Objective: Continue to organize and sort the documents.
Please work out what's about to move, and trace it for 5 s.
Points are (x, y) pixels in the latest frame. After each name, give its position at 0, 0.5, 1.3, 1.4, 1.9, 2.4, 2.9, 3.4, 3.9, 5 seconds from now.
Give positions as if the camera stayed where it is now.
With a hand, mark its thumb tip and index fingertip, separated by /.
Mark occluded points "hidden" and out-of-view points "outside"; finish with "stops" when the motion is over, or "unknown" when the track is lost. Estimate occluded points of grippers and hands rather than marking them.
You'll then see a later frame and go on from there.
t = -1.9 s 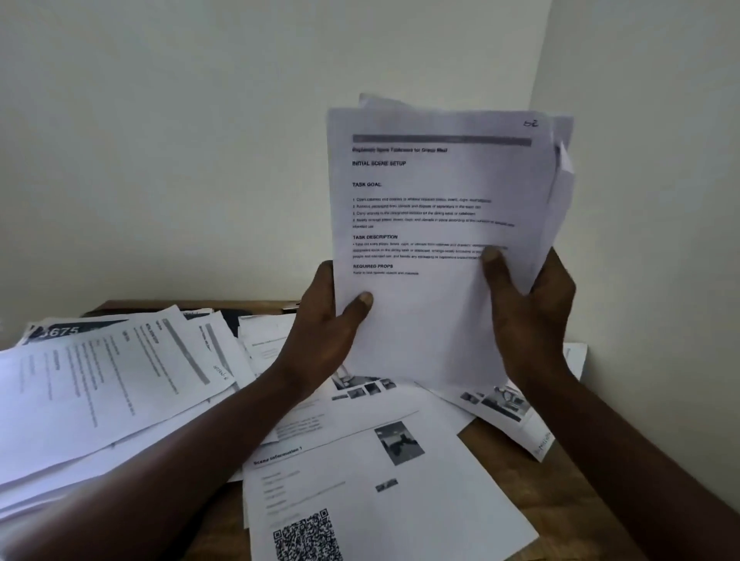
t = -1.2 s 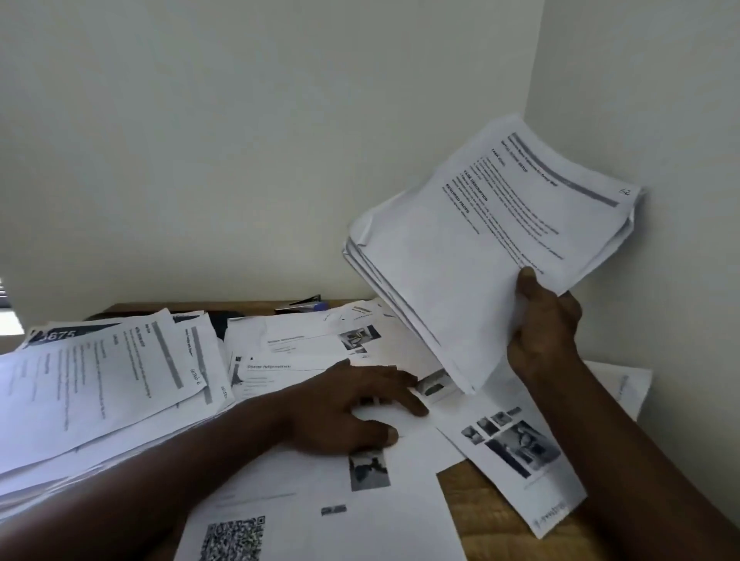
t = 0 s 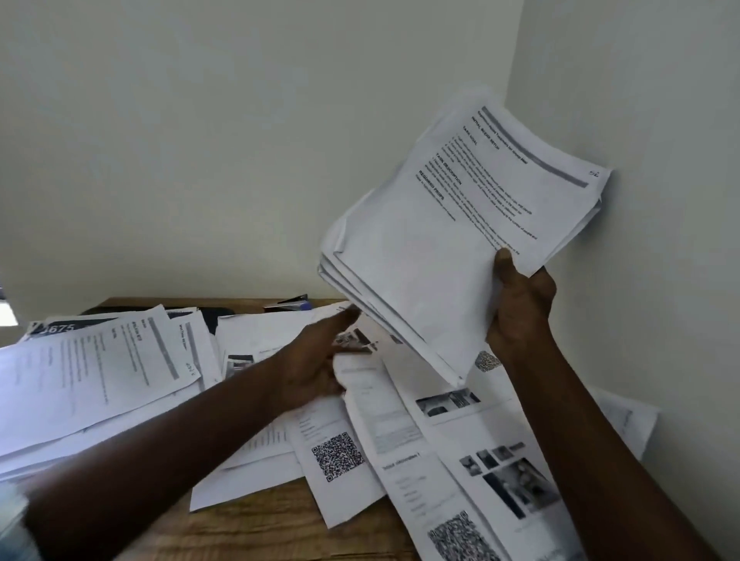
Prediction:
stack of printed text documents: (453, 237) (465, 224) (178, 435) (180, 437) (166, 429) stops
bunch of sheets with photos and QR codes: (462, 463) (492, 461) (520, 467) (520, 467) (541, 459) (420, 399) (297, 348) (310, 352) (317, 383) (317, 366)
sheet with photos and QR code: (330, 422) (330, 422) (330, 422) (330, 422) (330, 422) (330, 422) (387, 423) (411, 305) (314, 343) (299, 347)
pair of sheets with photos and QR codes: hidden hidden hidden hidden hidden hidden hidden (424, 387) (424, 387) (428, 216)
left hand: (364, 315)/(373, 338) (390, 312)/(416, 347) (107, 429)/(108, 393) (104, 428)/(71, 375) (394, 400)/(350, 380) (361, 344)/(370, 341) (240, 332)/(248, 328) (253, 334)/(265, 330) (280, 310)/(280, 321) (256, 352)/(264, 320)
right hand: (493, 254)/(497, 243) (514, 239)/(514, 232) (369, 364)/(383, 372) (360, 393)/(389, 384) (421, 429)/(438, 442) (474, 350)/(471, 374) (387, 384)/(410, 368) (476, 284)/(468, 263) (384, 323)/(378, 340) (506, 224)/(512, 216)

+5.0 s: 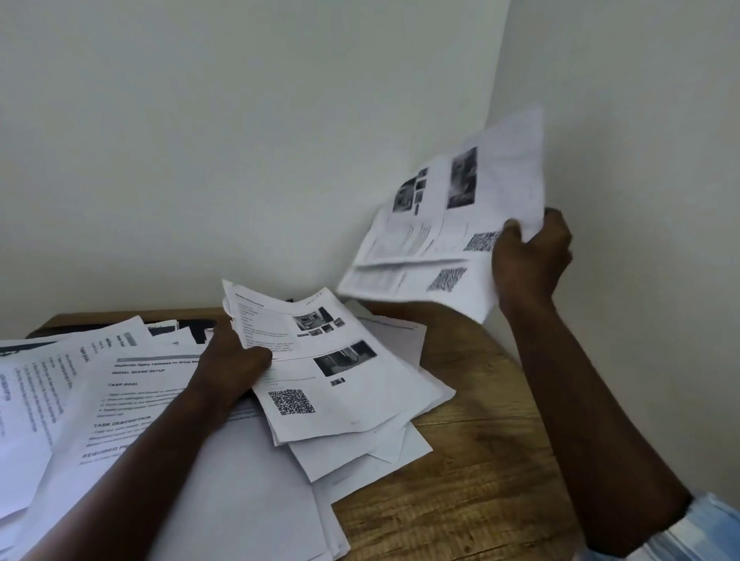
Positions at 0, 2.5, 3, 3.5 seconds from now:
bunch of sheets with photos and QR codes: (330, 376) hidden hidden (226, 302)
pair of sheets with photos and QR codes: (451, 220) hidden hidden (202, 256)
printed text sheet: hidden (289, 408) (234, 490) (234, 490)
printed text sheet: (393, 341) (393, 341) (393, 341) (374, 372)
right hand: (515, 227)/(519, 219) (355, 308)/(348, 305) unknown

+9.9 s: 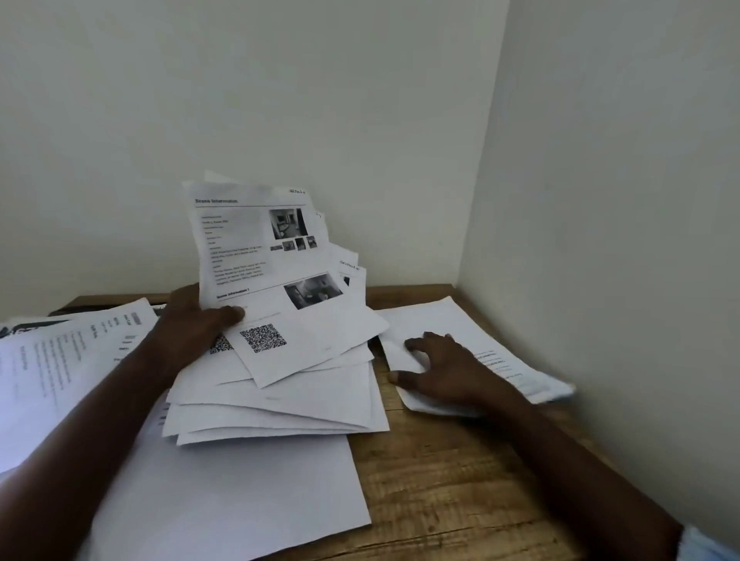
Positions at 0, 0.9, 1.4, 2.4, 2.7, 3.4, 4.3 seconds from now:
stack of printed text documents: (225, 486) (225, 486) (225, 486) (246, 423) (249, 415) (255, 411) (246, 426)
bunch of sheets with photos and QR codes: (283, 312) (459, 334) stops
pair of sheets with photos and QR codes: (277, 278) (350, 311) (388, 329) stops
printed text sheet: (468, 353) (383, 293) (186, 237) (45, 221) outside outside outside
left hand: (241, 315)/(243, 297) (279, 216)/(320, 265) (146, 299)/(141, 288) (49, 297)/(40, 267) outside outside (146, 313)/(148, 348)
right hand: (384, 372)/(404, 340) (385, 325)/(372, 317) (231, 391)/(229, 362) (30, 480)/(13, 433) (52, 467)/(72, 429) (101, 379)/(127, 376) (191, 309)/(172, 298)

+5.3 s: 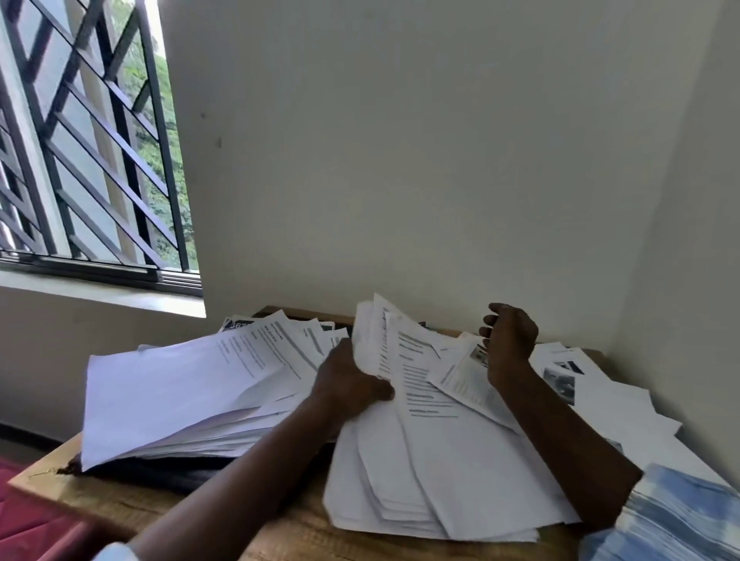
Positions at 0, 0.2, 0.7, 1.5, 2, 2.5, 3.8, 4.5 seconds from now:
stack of printed text documents: (434, 434) (382, 393) (404, 367) (487, 448) (470, 449) (471, 443) (464, 458) (465, 453)
printed text sheet: (468, 428) (418, 388) (435, 368) hidden hidden hidden hidden hidden
left hand: (398, 393)/(374, 356) (334, 374)/(322, 336) (337, 344)/(328, 296) (489, 350)/(475, 338) (440, 329)/(437, 332) (442, 337)/(452, 335) (434, 337)/(436, 347) (438, 341)/(437, 347)
right hand: (500, 315)/(487, 307) (498, 310)/(492, 314) (493, 283)/(460, 291) (519, 388)/(511, 377) (511, 373)/(514, 373) (519, 379)/(526, 374) (666, 385)/(664, 377) (506, 387)/(521, 373)

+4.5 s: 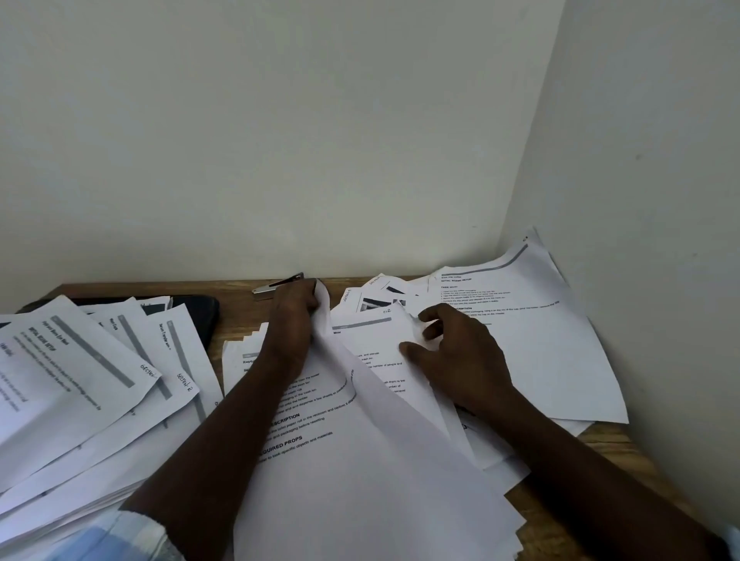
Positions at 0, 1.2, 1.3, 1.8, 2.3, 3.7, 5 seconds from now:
left hand: (317, 303)/(316, 312) (328, 299)/(345, 299) (329, 307)/(347, 298) (313, 290)/(308, 311) (318, 283)/(328, 290) (302, 284)/(310, 298) (296, 252)/(329, 298)
right hand: (403, 342)/(417, 321) (418, 295)/(425, 324) (411, 292)/(412, 323) (413, 322)/(432, 341) (405, 325)/(419, 332) (392, 340)/(409, 341) (392, 342)/(407, 315)

